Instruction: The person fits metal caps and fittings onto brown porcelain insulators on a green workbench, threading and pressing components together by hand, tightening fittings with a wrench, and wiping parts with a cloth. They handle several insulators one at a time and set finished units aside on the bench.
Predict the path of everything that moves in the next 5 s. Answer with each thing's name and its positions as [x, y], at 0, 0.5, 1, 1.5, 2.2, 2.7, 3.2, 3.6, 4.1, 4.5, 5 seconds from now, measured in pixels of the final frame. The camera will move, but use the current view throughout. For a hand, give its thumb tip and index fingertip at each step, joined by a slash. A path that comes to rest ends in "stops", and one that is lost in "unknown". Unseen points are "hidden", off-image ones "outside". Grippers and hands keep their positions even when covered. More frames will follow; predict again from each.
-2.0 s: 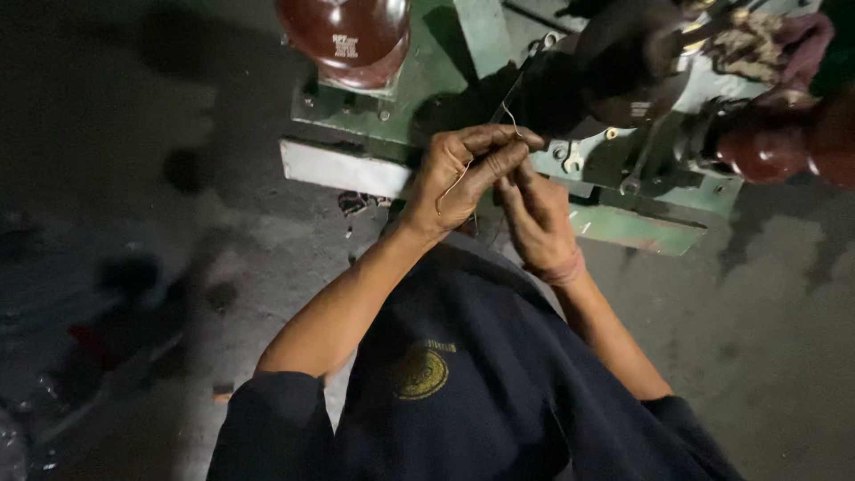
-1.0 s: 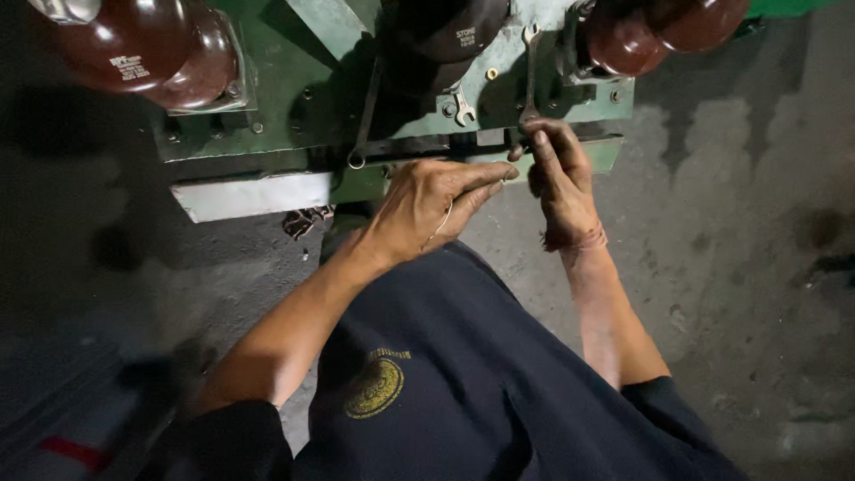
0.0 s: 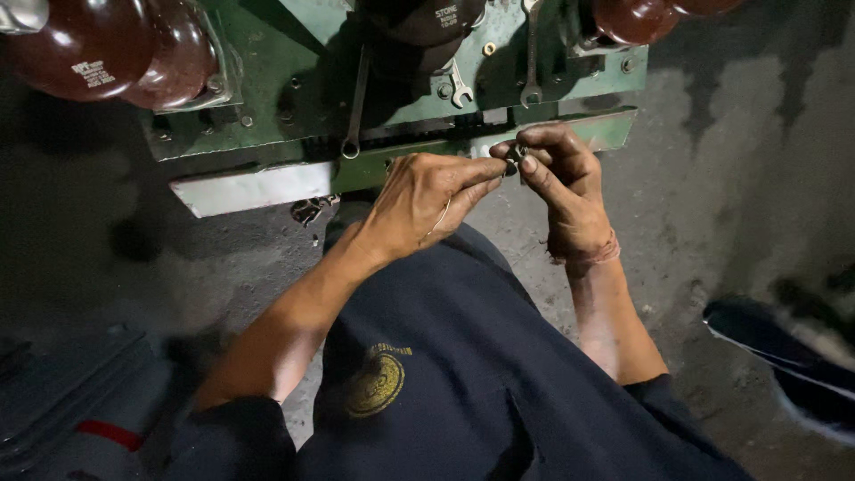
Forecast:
thin bent wire: [448, 204] [431, 205] [294, 153] [55, 61] outside hidden hidden hidden outside outside hidden
small dark metal nuts: [517, 155] [493, 160] hidden hidden hidden hidden hidden hidden hidden hidden hidden
left hand: [494, 185]/[505, 164] [477, 183]/[480, 159] [228, 153]/[250, 137] outside outside outside outside outside outside outside outside
right hand: [525, 163]/[527, 139] [512, 145]/[508, 145] [514, 73]/[502, 58] outside outside unknown

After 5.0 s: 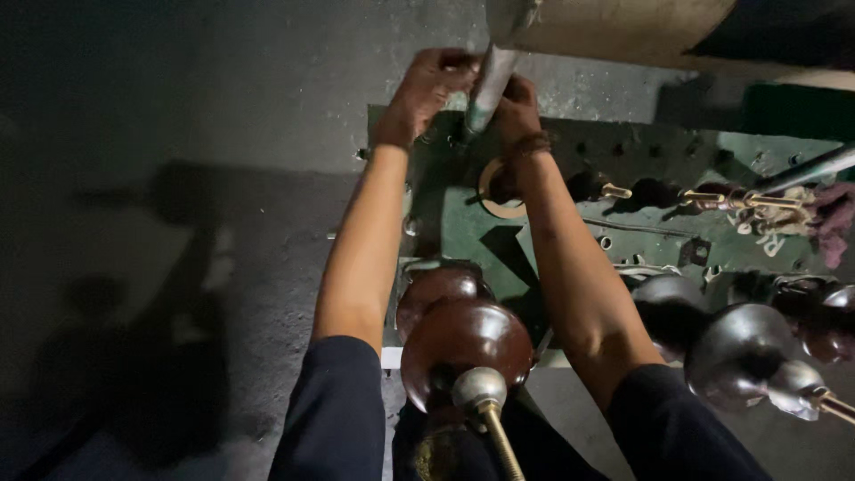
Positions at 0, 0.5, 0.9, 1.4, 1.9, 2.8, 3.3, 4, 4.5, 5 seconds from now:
small dark metal nuts: hidden hidden hidden hidden hidden hidden hidden hidden outside [727, 477]
left hand: [505, 44]/[512, 35] [506, 66]/[502, 65] [450, 120]/[451, 127] [475, 138]/[460, 147] [474, 134]/[461, 138] unknown
right hand: [474, 72]/[466, 56] [491, 65]/[487, 32] [516, 129]/[528, 113] [469, 133]/[460, 124] [468, 124]/[448, 117] [467, 141]/[456, 123] [521, 318]/[529, 301] [627, 439]/[631, 435] outside [712, 464]/[711, 465]

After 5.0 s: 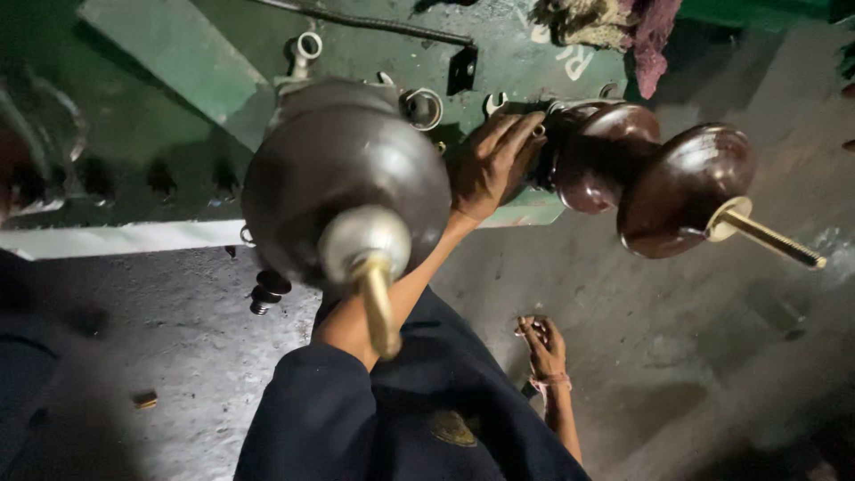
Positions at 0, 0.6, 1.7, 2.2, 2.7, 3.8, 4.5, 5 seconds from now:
small dark metal nuts: [530, 327] [517, 328] [503, 329] hidden hidden hidden hidden hidden
steel open-ended wrench: [496, 108] [496, 108] [496, 108] [496, 108] hidden [453, 216] [568, 250] [592, 178]
left hand: [535, 141]/[541, 116] [557, 131]/[588, 107] [562, 119]/[600, 91] unknown
right hand: [518, 318]/[520, 318] [503, 317]/[505, 318] [489, 315]/[491, 317] [470, 233]/[489, 227] [444, 180]/[477, 168] [465, 240]/[477, 225] [581, 273]/[581, 265] [610, 208]/[609, 205]

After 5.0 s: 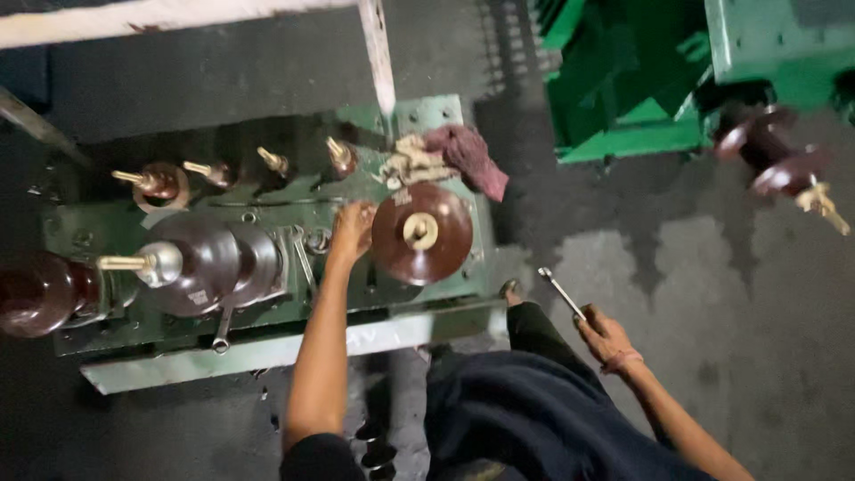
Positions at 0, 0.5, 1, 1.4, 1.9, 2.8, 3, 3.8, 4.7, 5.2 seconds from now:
steel open-ended wrench: [566, 298] [535, 249] [534, 181] [508, 123] [504, 95] [492, 89] stops
left hand: [383, 204]/[390, 202] [359, 266]/[356, 276] [357, 250]/[346, 256] [371, 275]/[359, 283] [379, 275]/[367, 286] [376, 274]/[356, 291] [368, 277]/[355, 293] [374, 281]/[353, 294] [367, 277]/[352, 291] [377, 281]/[360, 296]
right hand: [571, 317]/[577, 316] [545, 258]/[546, 243] [547, 188]/[546, 172] [526, 123]/[523, 114] [516, 93]/[510, 84] [503, 84]/[500, 79] [503, 82]/[499, 77] [502, 82]/[499, 75] [507, 79]/[503, 72] [511, 81]/[507, 74]

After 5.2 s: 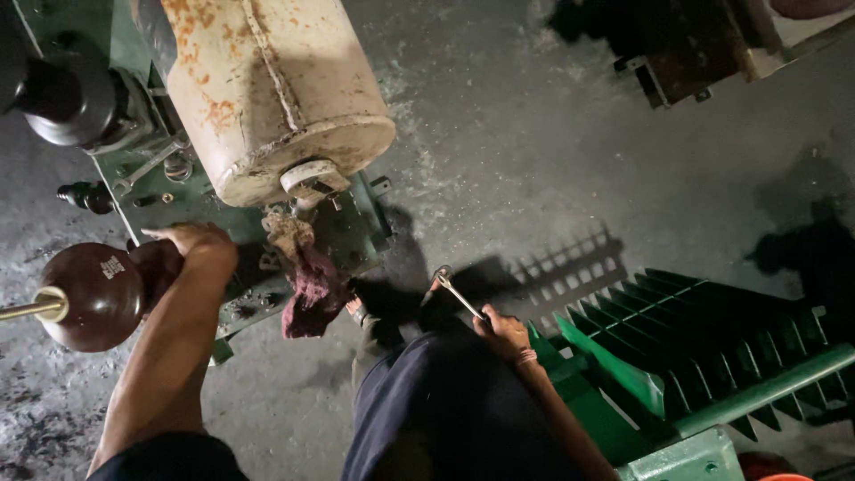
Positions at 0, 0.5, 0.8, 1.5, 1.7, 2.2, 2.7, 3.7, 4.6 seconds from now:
left hand: [214, 241]/[197, 228] [221, 233]/[214, 224] [205, 252]/[191, 226] [206, 239]/[195, 227] [207, 239]/[194, 224] [201, 253]/[187, 233] [205, 255]/[188, 234] [210, 238]/[196, 217] [222, 248]/[207, 228]

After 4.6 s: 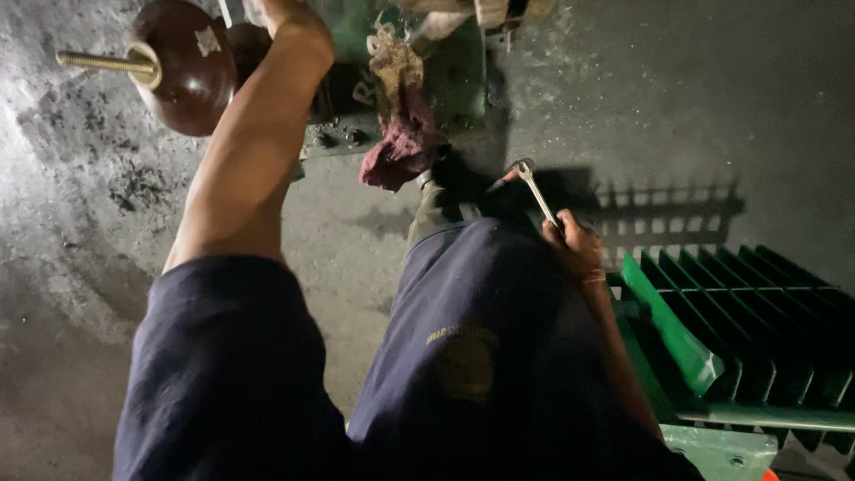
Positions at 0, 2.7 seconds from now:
steel open-ended wrench: [541, 200] [526, 156]
left hand: [316, 50]/[303, 19] [342, 64]/[333, 61]
right hand: [541, 220]/[554, 218] [521, 168]/[525, 176]

